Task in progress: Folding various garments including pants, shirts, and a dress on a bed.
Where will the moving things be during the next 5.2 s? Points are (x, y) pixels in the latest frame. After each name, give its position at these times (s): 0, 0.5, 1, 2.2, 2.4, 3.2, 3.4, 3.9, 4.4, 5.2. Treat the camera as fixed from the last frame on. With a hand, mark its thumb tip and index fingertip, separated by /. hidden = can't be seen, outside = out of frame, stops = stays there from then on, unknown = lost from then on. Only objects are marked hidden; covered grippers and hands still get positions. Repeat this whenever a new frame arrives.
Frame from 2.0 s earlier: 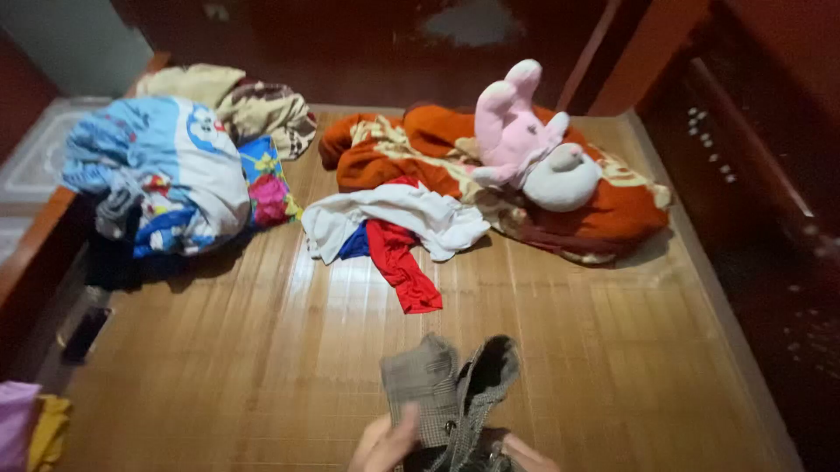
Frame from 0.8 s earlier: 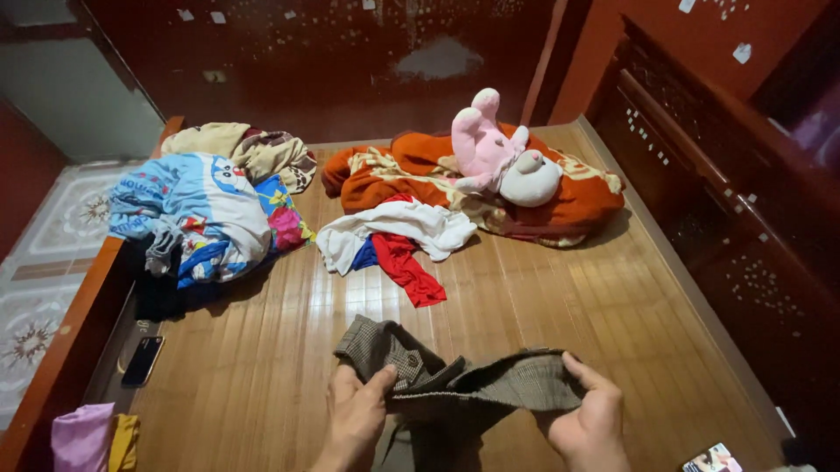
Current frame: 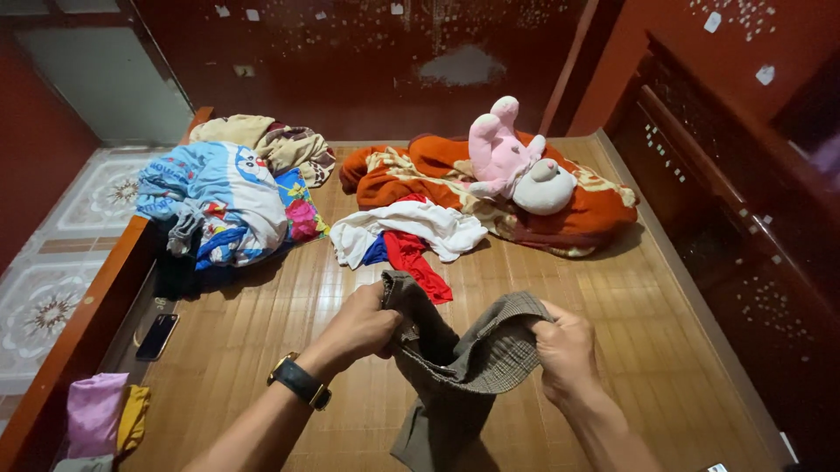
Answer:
grey-brown plaid pants: (457, 367) (453, 213) (438, 304) (451, 372) (452, 375) (452, 376) (452, 377) (450, 367) (434, 368) (439, 350)
left hand: (397, 317)/(408, 312) (347, 111)/(345, 93) (362, 322)/(364, 316) (378, 390)/(381, 384) (379, 391)/(382, 390) (378, 392)/(383, 393) (379, 391)/(382, 392) (396, 368)/(396, 358) (425, 371)/(417, 367) (431, 370)/(437, 350)
right hand: (522, 317)/(510, 301) (616, 151)/(600, 106) (518, 327)/(511, 311) (500, 379)/(500, 395) (500, 383)/(498, 398) (498, 388)/(499, 404) (497, 389)/(500, 402) (490, 372)/(521, 332) (440, 369)/(468, 313) (452, 351)/(459, 309)

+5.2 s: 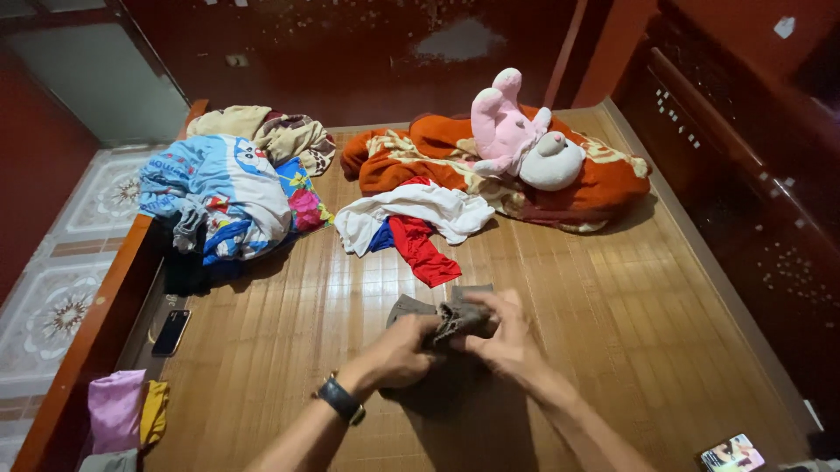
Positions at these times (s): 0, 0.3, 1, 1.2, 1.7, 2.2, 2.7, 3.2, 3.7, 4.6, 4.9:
grey-brown plaid pants: (449, 334) (447, 319) (461, 264) (483, 245) (567, 196) (559, 203) (477, 334) (484, 322) (478, 344) (486, 318) (484, 312)
left hand: (442, 355)/(447, 335) (441, 277)/(439, 240) (425, 196)/(432, 165) (456, 155)/(471, 130) (580, 104)/(584, 96) (491, 229)/(512, 212) (391, 401)/(399, 395) (437, 393)/(439, 347) (434, 430)/(443, 412) (470, 349)/(464, 319) (459, 377)/(467, 340)
right hand: (462, 335)/(468, 292) (466, 282)/(464, 266) (513, 199)/(511, 158) (550, 164)/(543, 135) (677, 127)/(687, 83) (549, 246)/(553, 223) (428, 437)/(429, 429) (460, 385)/(492, 356) (470, 435)/(471, 417) (496, 348)/(502, 349) (475, 377)/(487, 342)

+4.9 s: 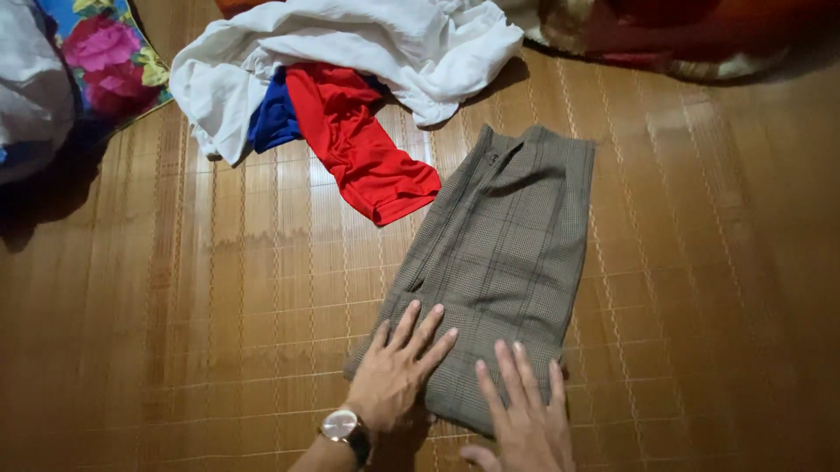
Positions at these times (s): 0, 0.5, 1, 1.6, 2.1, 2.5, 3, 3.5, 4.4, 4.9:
grey-brown plaid pants: (488, 275) (485, 352) (478, 323) (489, 339) (482, 313) (491, 305) (479, 345) (123, 438) outside outside
red Mickey Mouse T-shirt: (357, 144) (357, 144) (357, 144) (357, 144) (357, 144) (357, 144) (357, 144) (357, 144) (357, 144) (392, 194)
left hand: (431, 417)/(450, 333) (435, 470)/(447, 431) (449, 424)/(426, 347) (429, 408)/(441, 361) (474, 359)/(459, 297) (466, 314)/(452, 249) (405, 397)/(377, 363) outside (234, 383)/(206, 316) (256, 369)/(220, 313)
right hand: (463, 432)/(492, 358) outside/(526, 436) (523, 372)/(531, 331) (549, 419)/(521, 355) (507, 340)/(528, 281) (499, 349)/(530, 279) (496, 359)/(521, 329) outside/(185, 403) (328, 233)/(339, 202) (410, 342)/(413, 344)

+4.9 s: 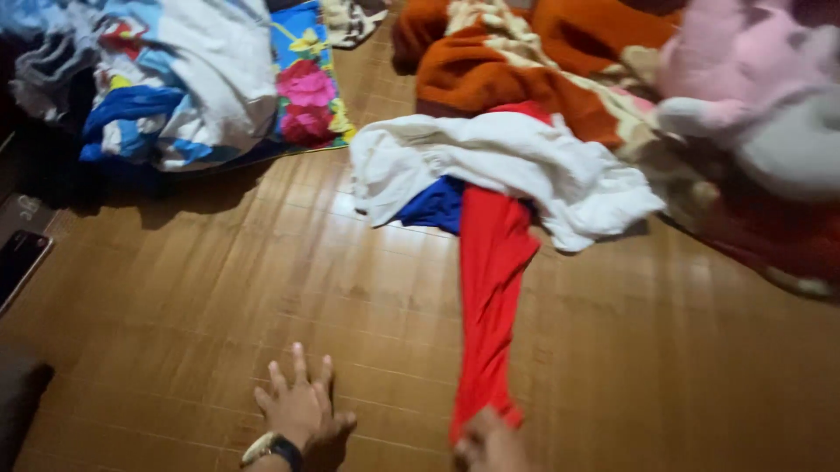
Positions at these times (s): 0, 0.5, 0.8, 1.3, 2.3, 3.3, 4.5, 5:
red Mickey Mouse T-shirt: (493, 288) (562, 420) outside hidden hidden hidden hidden hidden
left hand: (356, 428)/(331, 357) outside unknown
right hand: (466, 433)/(468, 436) outside outside unknown

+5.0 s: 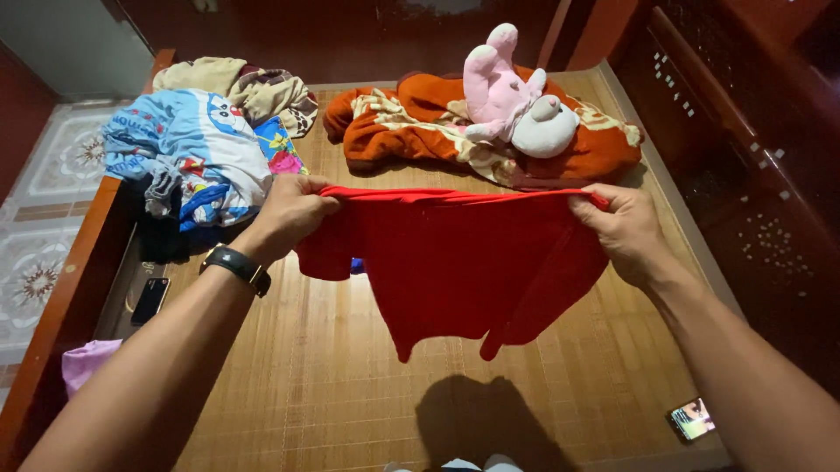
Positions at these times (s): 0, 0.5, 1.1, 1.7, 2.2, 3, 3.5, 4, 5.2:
red Mickey Mouse T-shirt: (453, 262) (444, 249) (438, 273) (479, 263) (491, 281) (484, 353) (481, 352) (473, 330) (466, 333)
left hand: (335, 204)/(346, 206) (343, 183)/(342, 208) (340, 192)/(341, 215) (384, 179)/(375, 190) (397, 323)/(403, 319) (411, 322)/(412, 309) (446, 367)/(435, 337) (450, 356)/(435, 323) (425, 364)/(404, 342)
right hand: (569, 205)/(559, 205) (555, 224)/(560, 213) (589, 247)/(577, 240) (617, 214)/(601, 201) (615, 329)/(595, 311) (548, 330)/(546, 321) (530, 379)/(542, 352) (516, 339)/(516, 312) (557, 325)/(566, 323)

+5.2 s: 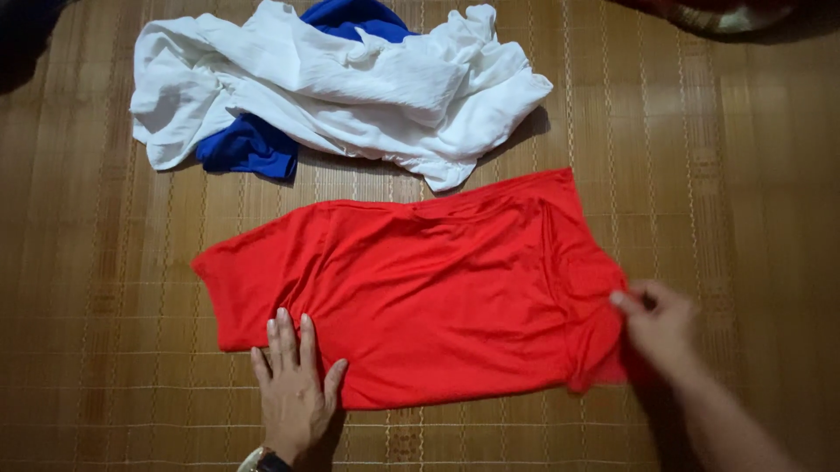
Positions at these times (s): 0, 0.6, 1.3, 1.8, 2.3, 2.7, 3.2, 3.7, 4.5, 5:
red Mickey Mouse T-shirt: (433, 299) (441, 292) (422, 296) (427, 291) (443, 292) (463, 288) (488, 293) (515, 276) (472, 295) (473, 348)
left hand: (341, 358)/(299, 316) (339, 356)/(297, 312) (323, 346)/(274, 305) (234, 298)/(221, 309) (407, 303)/(377, 254) (361, 387)/(351, 330) (343, 360)/(353, 346) (429, 240)/(435, 216) (365, 378)/(389, 344) (398, 387)/(403, 382)
right hand: (619, 295)/(637, 291) (627, 295)/(647, 267) (540, 265)/(541, 252) (538, 281)/(553, 261) (539, 293)/(557, 264) (527, 291)/(541, 243) (415, 461)/(419, 407) (527, 349)/(541, 332) (537, 415)/(530, 369) (566, 422)/(566, 421)

